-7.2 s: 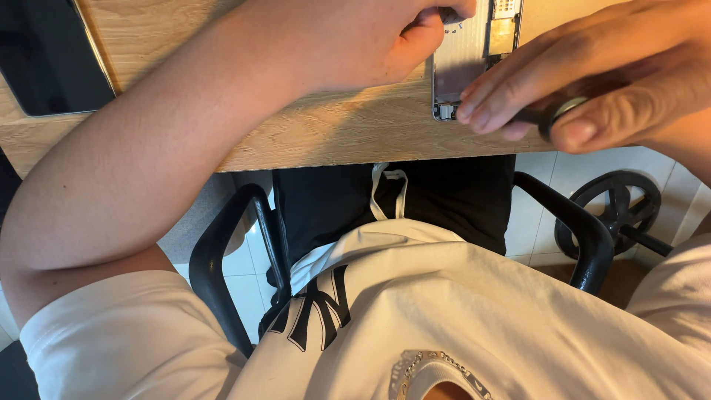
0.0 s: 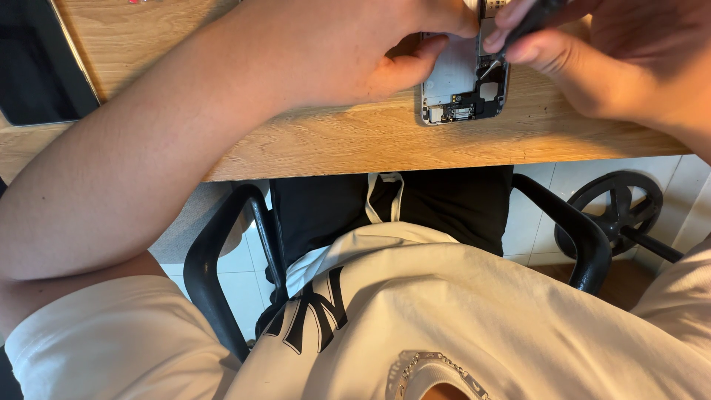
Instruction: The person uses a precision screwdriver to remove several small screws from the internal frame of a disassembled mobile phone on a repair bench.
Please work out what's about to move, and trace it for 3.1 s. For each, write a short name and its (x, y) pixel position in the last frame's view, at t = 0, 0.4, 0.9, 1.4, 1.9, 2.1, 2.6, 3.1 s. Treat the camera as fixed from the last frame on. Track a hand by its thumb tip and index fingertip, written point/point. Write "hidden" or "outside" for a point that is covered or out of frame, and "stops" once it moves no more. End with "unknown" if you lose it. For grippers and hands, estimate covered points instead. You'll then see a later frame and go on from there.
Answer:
black precision screwdriver: hidden (543, 92) (552, 79) (568, 78) (560, 97) (546, 100) stops
left hand: (437, 53)/(456, 57) (435, 52)/(461, 47) (436, 51)/(449, 51) (435, 51)/(456, 48) (439, 45)/(457, 48) (435, 48)/(445, 53) (442, 44)/(463, 42) (439, 46)/(448, 55)

